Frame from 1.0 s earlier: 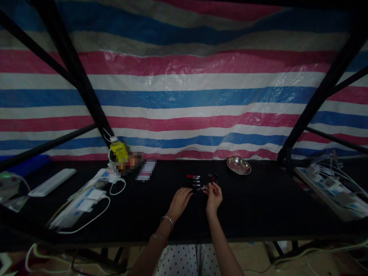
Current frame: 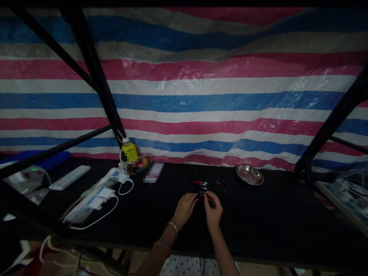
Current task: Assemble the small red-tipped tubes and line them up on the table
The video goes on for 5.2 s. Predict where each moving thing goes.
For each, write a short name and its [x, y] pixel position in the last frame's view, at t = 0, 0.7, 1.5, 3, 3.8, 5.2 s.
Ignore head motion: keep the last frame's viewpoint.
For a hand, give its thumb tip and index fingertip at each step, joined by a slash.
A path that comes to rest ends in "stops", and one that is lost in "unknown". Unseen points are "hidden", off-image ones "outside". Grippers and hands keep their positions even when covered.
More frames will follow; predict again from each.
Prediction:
left hand: [196, 200]/[200, 195] [195, 200]/[198, 197] [189, 197]/[193, 196] [188, 198]/[192, 195] [188, 197]/[193, 195] [199, 210]/[201, 204]
right hand: [206, 197]/[207, 193] [209, 196]/[210, 195] [210, 199]/[209, 199] [223, 195]/[220, 193] [217, 200]/[215, 200] [204, 215]/[199, 215]

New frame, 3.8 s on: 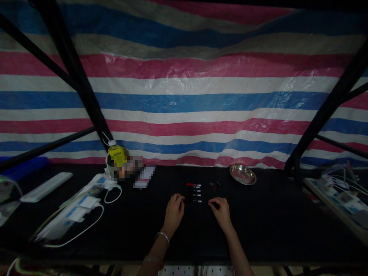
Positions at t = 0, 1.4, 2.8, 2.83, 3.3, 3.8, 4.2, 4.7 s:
left hand: [181, 201]/[186, 199] [192, 215]/[195, 209] [194, 213]/[198, 212] [194, 213]/[198, 212] [193, 211]/[196, 210] [196, 214]/[199, 210] [195, 213]/[199, 207] [196, 215]/[202, 207]
right hand: [210, 203]/[208, 202] [198, 220]/[192, 221] [204, 211]/[201, 210] [204, 211]/[201, 210] [202, 213]/[202, 208] [203, 212]/[202, 208] stops

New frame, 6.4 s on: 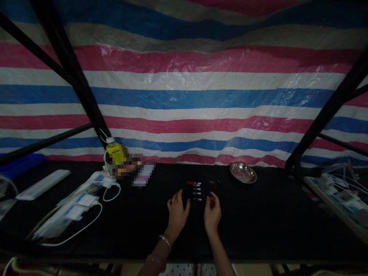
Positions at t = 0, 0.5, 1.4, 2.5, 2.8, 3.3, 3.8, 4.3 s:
left hand: [187, 200]/[184, 191] [188, 200]/[185, 190] [185, 198]/[187, 193] [187, 200]/[189, 194] [188, 201]/[189, 195] [185, 194]/[186, 196] [182, 192]/[184, 193] [182, 193]/[184, 192]
right hand: [208, 197]/[210, 193] [204, 192]/[206, 189] [198, 190]/[200, 183] [194, 193]/[193, 185] [198, 191]/[199, 184] [201, 189]/[201, 188] [199, 192]/[200, 191] [200, 193]/[199, 193]

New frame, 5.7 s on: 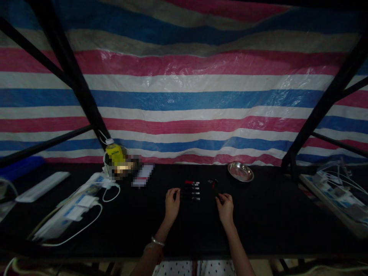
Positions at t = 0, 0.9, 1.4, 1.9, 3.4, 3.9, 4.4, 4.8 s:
left hand: [178, 190]/[180, 190] [222, 184]/[221, 175] [215, 190]/[218, 183] [213, 198]/[218, 196] [212, 196]/[216, 188] [217, 198]/[221, 198] stops
right hand: [218, 197]/[217, 195] [224, 206]/[221, 206] [227, 203]/[226, 202] [223, 192]/[221, 190] [221, 192]/[220, 189] stops

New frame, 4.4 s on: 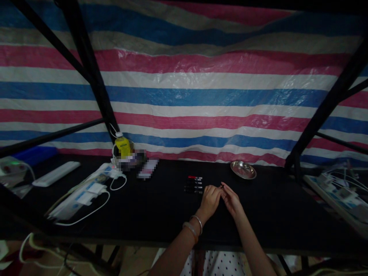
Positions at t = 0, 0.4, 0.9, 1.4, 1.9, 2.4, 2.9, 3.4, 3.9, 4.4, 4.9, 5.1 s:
black pen with clear end: [195, 182] [195, 182] [195, 182] [195, 182] [195, 182] [195, 182] [196, 175] [199, 158] [199, 183] [199, 193] [198, 193] [196, 189]
left hand: [219, 192]/[223, 194] [219, 192]/[222, 193] [221, 192]/[219, 185] [200, 181]/[199, 179] [186, 182]/[185, 179] [186, 183]/[186, 180] [188, 180]/[187, 175] [197, 164]/[196, 161] [197, 189]/[197, 185] [195, 198]/[197, 194] stops
right hand: [223, 187]/[222, 183] [223, 188]/[221, 184] [225, 187]/[227, 184] [226, 185]/[229, 184] [207, 179]/[206, 176] [207, 179]/[207, 176] [207, 172]/[208, 170] [208, 155]/[209, 151] [208, 177]/[210, 172] [206, 192]/[208, 185] [206, 189]/[208, 182] [200, 190]/[199, 184]

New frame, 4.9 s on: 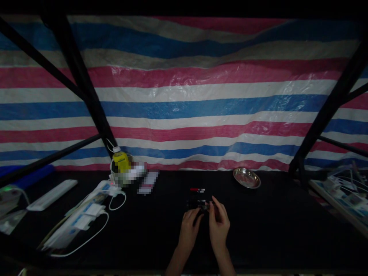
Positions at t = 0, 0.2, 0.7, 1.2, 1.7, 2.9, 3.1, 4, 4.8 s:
black pen with clear end: [203, 209] [200, 204] [196, 204] [197, 193] stops
left hand: [201, 215]/[203, 209] [199, 215]/[201, 208] [189, 206]/[192, 212] [189, 188]/[190, 195] [188, 189]/[190, 193] [208, 207]/[214, 202] [208, 211]/[218, 202] [211, 209]/[218, 206] [207, 204]/[211, 203]
right hand: [211, 206]/[212, 197] [205, 207]/[203, 200] [203, 201]/[203, 198] [202, 193]/[203, 192] [204, 194]/[202, 192] [220, 209]/[219, 203] [219, 209]/[218, 205] [219, 206]/[219, 204] [220, 205]/[218, 207]

